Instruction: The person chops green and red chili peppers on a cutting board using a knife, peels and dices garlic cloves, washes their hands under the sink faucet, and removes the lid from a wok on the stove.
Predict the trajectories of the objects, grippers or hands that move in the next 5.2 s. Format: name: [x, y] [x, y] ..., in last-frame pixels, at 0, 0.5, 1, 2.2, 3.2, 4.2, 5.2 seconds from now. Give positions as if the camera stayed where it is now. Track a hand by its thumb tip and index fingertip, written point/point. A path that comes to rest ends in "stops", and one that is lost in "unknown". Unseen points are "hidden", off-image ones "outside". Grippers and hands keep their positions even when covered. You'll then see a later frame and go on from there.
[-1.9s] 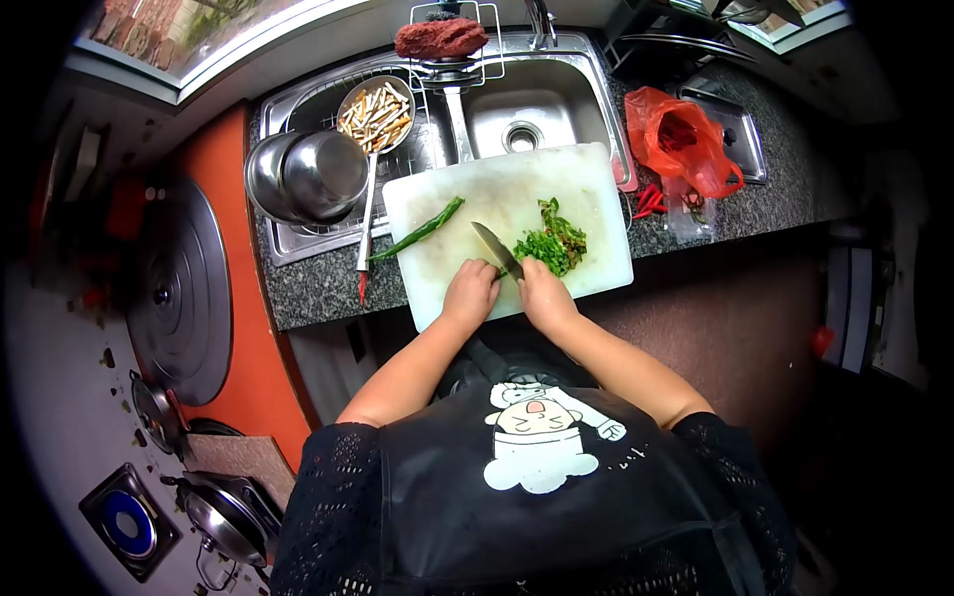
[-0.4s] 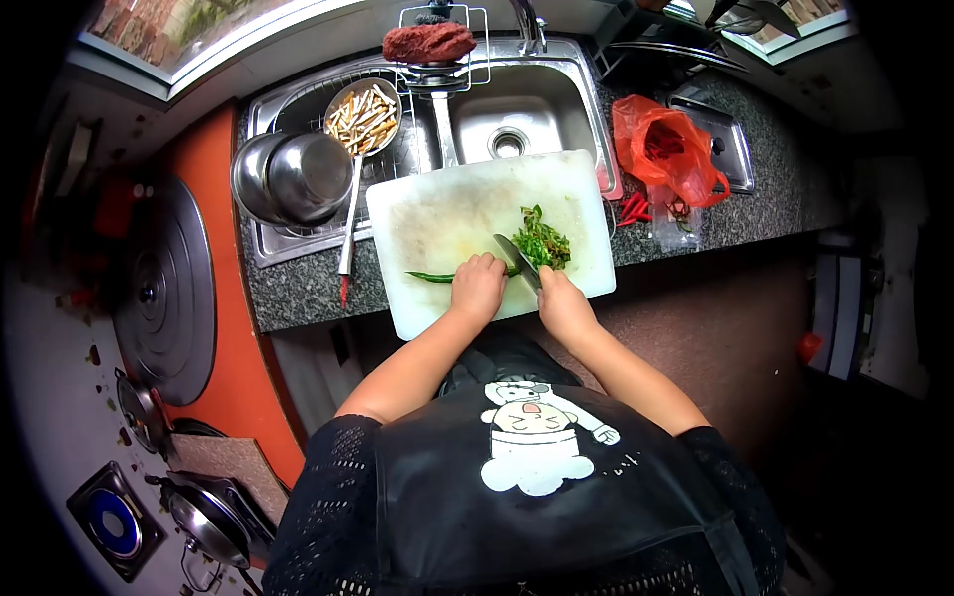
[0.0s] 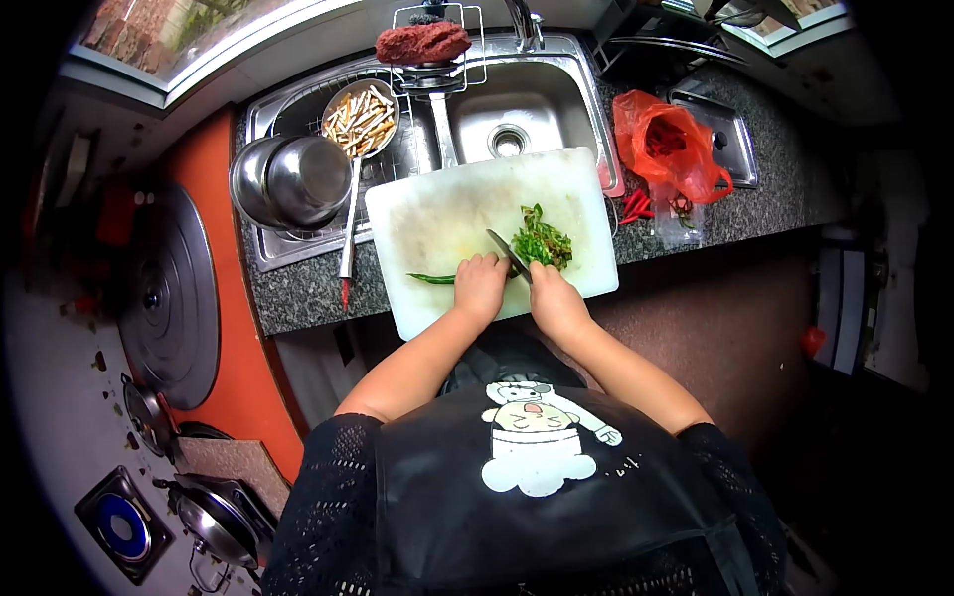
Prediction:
kitchen knife: [511, 256] [506, 253] [498, 244] [478, 257] [498, 257] [483, 247] [502, 259]
long green chili pepper: [453, 279] [450, 280] [448, 281] [432, 290] [440, 286] [483, 280] [494, 273]
left hand: [505, 279]/[502, 273] [505, 280]/[501, 276] [504, 280]/[500, 275] [476, 287]/[484, 280] [487, 279]/[493, 275] [479, 282]/[485, 277] [488, 277]/[494, 273]
right hand: [534, 286]/[536, 275] [527, 288]/[532, 274] [518, 280]/[524, 266] [502, 290]/[506, 281] [524, 290]/[525, 277] [504, 281]/[510, 266] [528, 294]/[528, 284]

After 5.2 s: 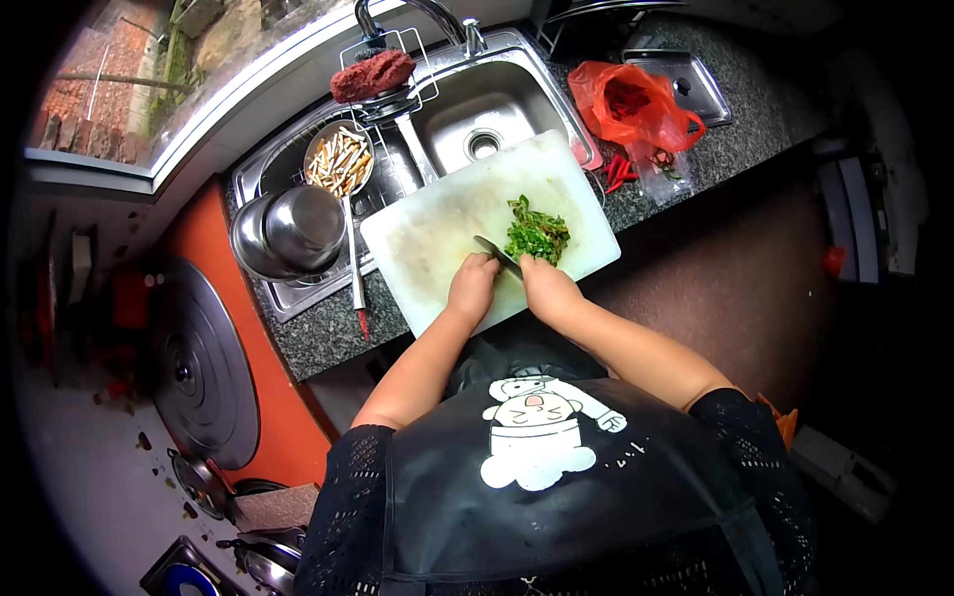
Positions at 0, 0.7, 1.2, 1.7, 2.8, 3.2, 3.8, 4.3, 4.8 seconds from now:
kitchen knife: [499, 255] [492, 254] [496, 258] [492, 261] [463, 252] [467, 254] [475, 271] [467, 272] [461, 269]
long green chili pepper: [496, 270] [492, 272] [495, 273] [488, 273] [480, 272] [481, 276] [477, 281] [474, 286] [468, 288]
left hand: [491, 276]/[496, 271] [485, 279]/[490, 274] [490, 276]/[495, 270] [480, 283]/[481, 277] [474, 282]/[477, 278] [471, 286]/[477, 280] [467, 291]/[472, 285] [469, 294]/[468, 290] [469, 296]/[466, 292]
right hand: [532, 282]/[529, 272] [519, 277]/[519, 268] [522, 282]/[526, 272] [526, 289]/[524, 276] [505, 279]/[498, 269] [506, 279]/[500, 268] [514, 297]/[504, 282] [505, 299]/[500, 286] [498, 292]/[491, 278]

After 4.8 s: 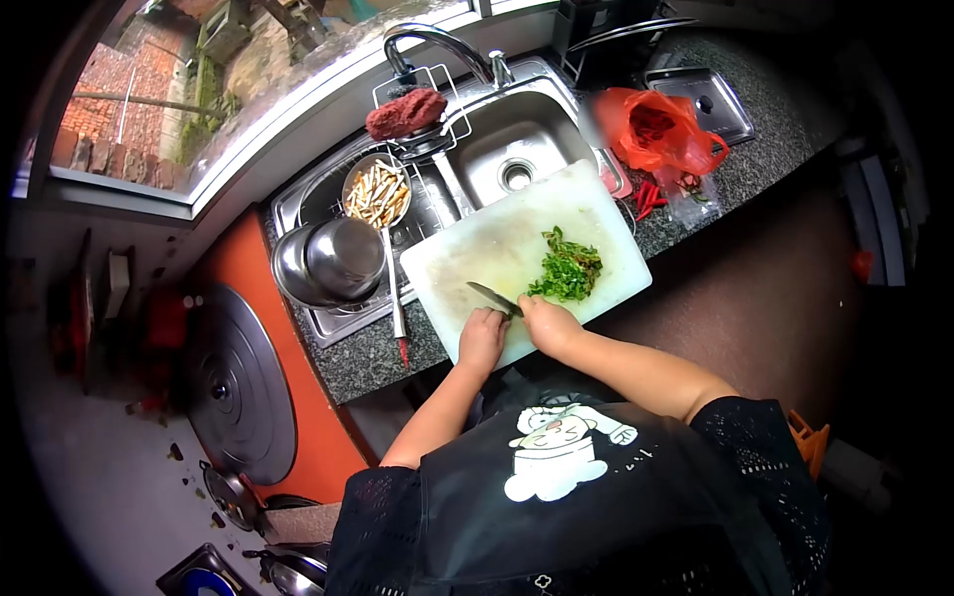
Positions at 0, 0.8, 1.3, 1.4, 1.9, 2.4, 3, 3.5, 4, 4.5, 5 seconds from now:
kitchen knife: [498, 299] [506, 311] [542, 274] [551, 255] [583, 291] [565, 242] [579, 255] [589, 276] [590, 279] [591, 281] [564, 284]
pile of chopped green chili: [568, 268] [568, 268] [578, 257] [577, 249] [582, 252] [585, 226] [576, 228] stops
bunch of red chili peppers: [648, 198] [648, 198] [648, 198] [648, 198] [648, 198] [648, 198] [648, 198] [648, 198] [659, 204] [654, 209] [670, 211]
left hand: [505, 325]/[503, 321] [479, 343]/[474, 343] [493, 344]/[487, 343] [498, 344]/[492, 344] [488, 349]/[483, 348] [494, 354]/[489, 355] [509, 361]/[503, 362] [598, 231]/[590, 224] [651, 204]/[642, 197] [644, 211]/[640, 204] [658, 214]/[656, 207]
right hand: [534, 322]/[526, 309] [532, 337]/[531, 324] [562, 295]/[564, 284] [572, 277]/[575, 267] [613, 300]/[606, 289] [590, 262]/[587, 250] [604, 272]/[600, 259] [620, 289]/[615, 285] [624, 297]/[613, 283] [601, 291]/[591, 283] [617, 302]/[609, 292]

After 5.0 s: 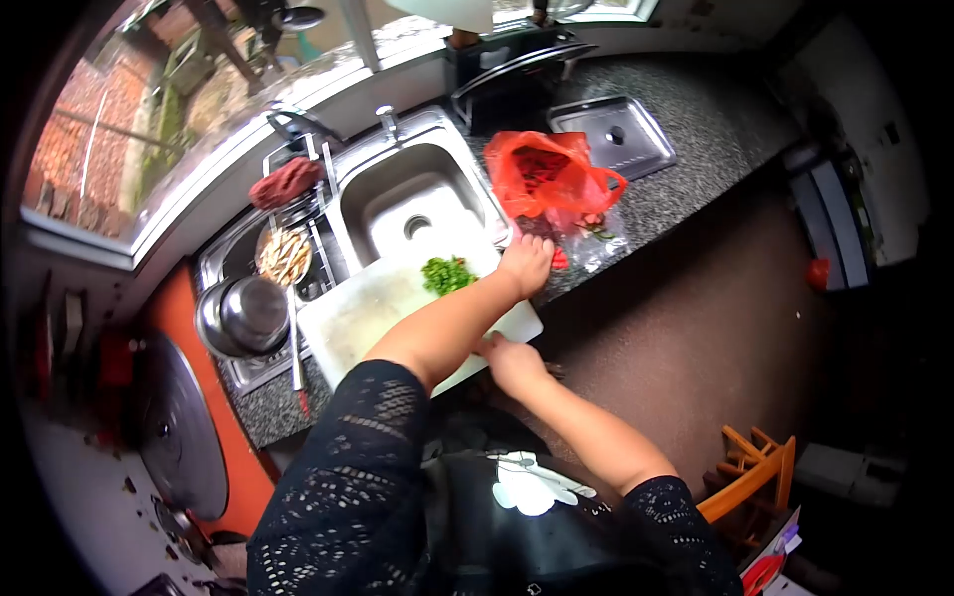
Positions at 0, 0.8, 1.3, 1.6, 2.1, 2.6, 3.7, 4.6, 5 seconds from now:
kitchen knife: [435, 341] [392, 346] [382, 354] [386, 353] [382, 353] [377, 356] [358, 344] stops
bunch of red chili peppers: [553, 256] [372, 365] stops
left hand: [541, 261]/[539, 253] [374, 384]/[353, 366] [373, 368]/[366, 362] [370, 371]/[368, 365] [380, 374]/[373, 367] [379, 367]/[377, 363] [375, 367]/[376, 361] [374, 378]/[374, 373] [372, 378]/[374, 372]
right hand: [491, 357]/[484, 347] [420, 363]/[420, 353] [412, 368]/[411, 363] [415, 368]/[415, 361] [411, 371]/[409, 363] [407, 374]/[401, 365] [390, 366]/[385, 356] stops

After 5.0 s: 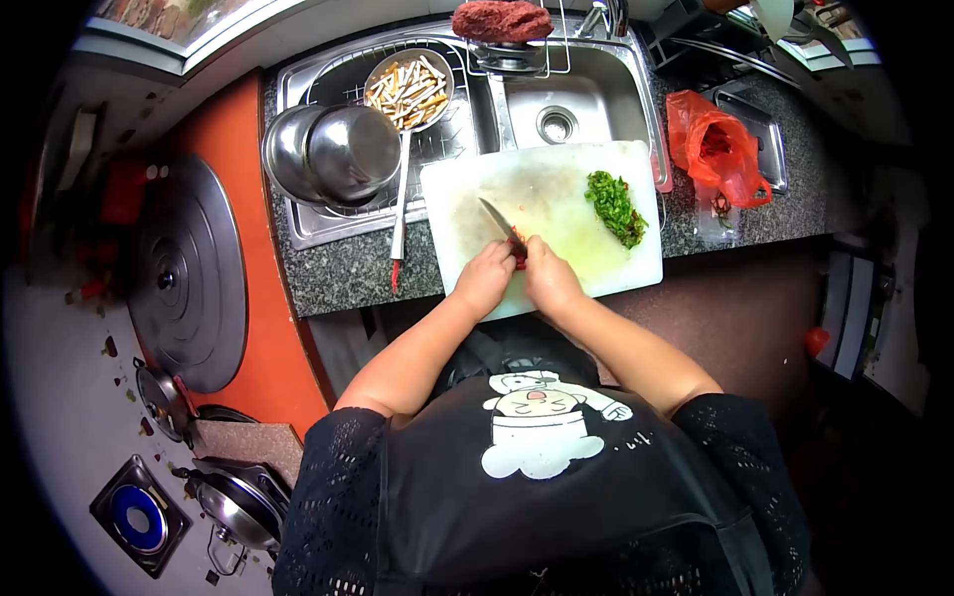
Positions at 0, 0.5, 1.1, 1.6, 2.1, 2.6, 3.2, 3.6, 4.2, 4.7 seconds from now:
kitchen knife: [505, 228] [515, 236] [517, 235] [522, 245] [519, 246] [512, 245] [514, 251] [509, 250] [514, 255] [511, 248]
right hand: [535, 268]/[536, 255] [542, 275]/[542, 257] [539, 270]/[548, 257] [550, 278]/[548, 264] [545, 285]/[545, 267] [537, 286]/[537, 270] stops

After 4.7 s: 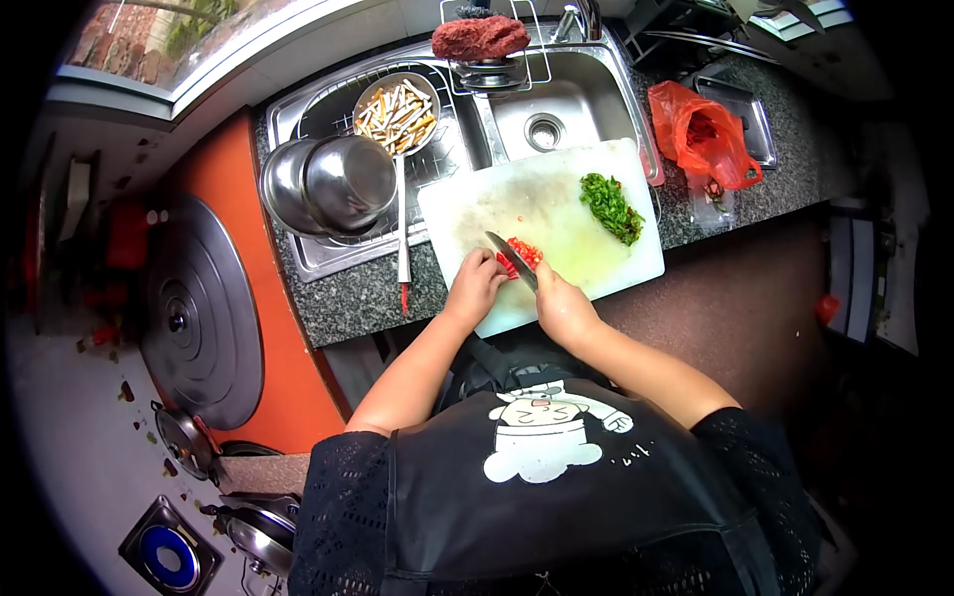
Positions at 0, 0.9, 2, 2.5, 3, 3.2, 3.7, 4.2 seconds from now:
kitchen knife: [514, 259] [514, 260] [498, 252] [511, 268] [503, 259] [498, 258] [496, 262] [490, 263]
right hand: [545, 294]/[544, 282] [548, 295]/[545, 283] [529, 295]/[527, 281] [540, 302]/[539, 288] [532, 293]/[533, 280] [527, 294]/[527, 281] stops

